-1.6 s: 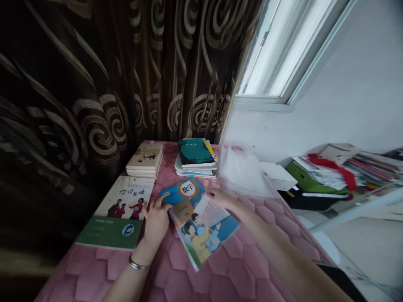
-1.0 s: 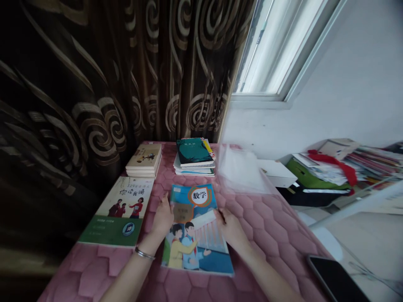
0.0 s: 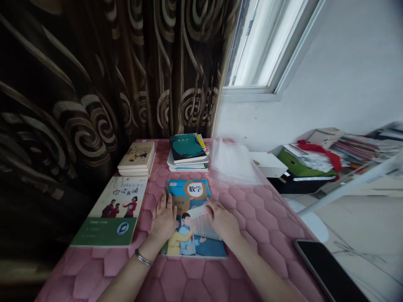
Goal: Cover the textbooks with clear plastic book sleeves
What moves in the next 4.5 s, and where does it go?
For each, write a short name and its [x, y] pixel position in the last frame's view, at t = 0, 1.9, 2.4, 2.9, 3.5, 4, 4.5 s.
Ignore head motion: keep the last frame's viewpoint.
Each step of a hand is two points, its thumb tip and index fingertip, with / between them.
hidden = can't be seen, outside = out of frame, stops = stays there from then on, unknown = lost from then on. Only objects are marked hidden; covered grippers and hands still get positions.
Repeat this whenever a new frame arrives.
blue math textbook: [192, 216] [192, 195] [193, 190] [194, 203] [192, 209] stops
left hand: [173, 210]/[169, 195] [175, 193]/[175, 187] [170, 188]/[173, 184] [175, 191]/[174, 192] [191, 199]/[187, 187] [170, 199]/[166, 193] [175, 191]/[177, 189]
right hand: [208, 207]/[207, 201] [212, 189]/[208, 187] [215, 191]/[208, 192] [212, 191]/[208, 191] [200, 202]/[196, 192] [207, 201]/[203, 194] [210, 199]/[210, 191]

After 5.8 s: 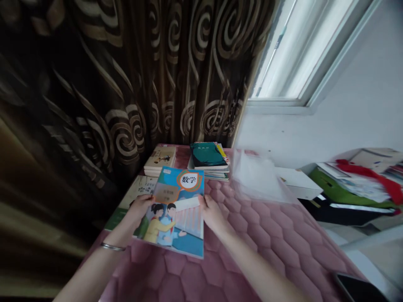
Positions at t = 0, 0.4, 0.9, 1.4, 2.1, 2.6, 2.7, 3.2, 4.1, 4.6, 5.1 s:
blue math textbook: [174, 210] [140, 206] [140, 207] [140, 206] [135, 207] [137, 207] [136, 206] [138, 206] [143, 200] stops
clear plastic book sleeve: hidden hidden hidden hidden hidden hidden hidden hidden hidden [253, 171] [241, 186]
left hand: [155, 199]/[156, 199] [122, 199]/[121, 198] [123, 200]/[124, 200] [124, 200]/[124, 201] [108, 234]/[110, 219] [107, 232]/[111, 221] [107, 232]/[111, 221] [107, 231]/[110, 222] [193, 205]/[192, 199] stops
right hand: [199, 195]/[196, 200] [162, 195]/[161, 199] [161, 198]/[165, 191] [161, 199]/[166, 191] [148, 240]/[150, 215] [148, 243]/[144, 225] [147, 243]/[144, 225] [145, 244]/[143, 225] [239, 207]/[232, 205] [244, 174]/[244, 170] [233, 201]/[229, 198]

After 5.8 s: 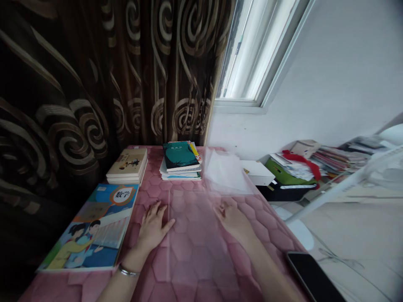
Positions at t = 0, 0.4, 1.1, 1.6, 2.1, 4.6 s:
clear plastic book sleeve: [197, 235] [194, 234] [177, 232] [193, 234] [202, 235] [186, 234]
teal paperback book: [181, 154] [181, 154] [181, 154] [181, 154] [181, 154] [218, 233]
left hand: [171, 218]/[166, 206] [167, 211]/[166, 204] [160, 216]/[154, 211] [146, 215]/[143, 203] [181, 233]/[184, 216] [184, 237]/[182, 217]

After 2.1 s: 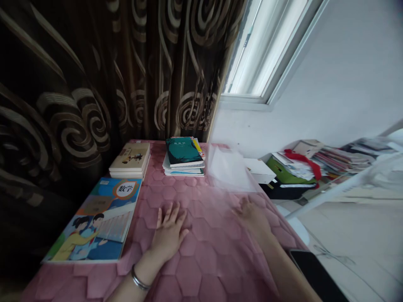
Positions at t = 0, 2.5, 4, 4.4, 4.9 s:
clear plastic book sleeve: [205, 231] [188, 229] stops
teal paperback book: [184, 150] [221, 229] stops
left hand: [184, 228]/[187, 211] [187, 232]/[185, 212] [197, 239]/[193, 214] [199, 243]/[193, 215] [200, 247]/[194, 216]
right hand: [233, 204]/[234, 202] [235, 214]/[235, 223] [235, 212]/[235, 211] stops

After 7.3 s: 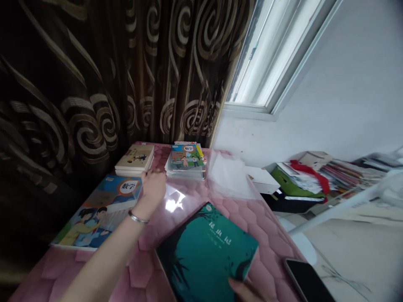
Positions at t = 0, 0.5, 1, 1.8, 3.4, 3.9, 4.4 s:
clear plastic book sleeve: [179, 200] [191, 190] [183, 197] [186, 197] hidden [190, 184] [187, 185]
teal paperback book: hidden [192, 247] [188, 247] [189, 248] [191, 230] stops
left hand: [161, 179]/[164, 182] [183, 166]/[186, 166] [156, 193]/[158, 189] [162, 214]/[166, 215] unknown

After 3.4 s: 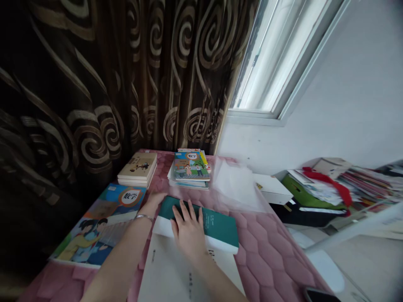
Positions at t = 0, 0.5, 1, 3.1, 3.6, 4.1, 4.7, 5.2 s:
right hand: [171, 220]/[172, 208] [171, 224]/[169, 210] [170, 225]/[168, 212] [223, 208]/[225, 212] [223, 208]/[223, 206] unknown

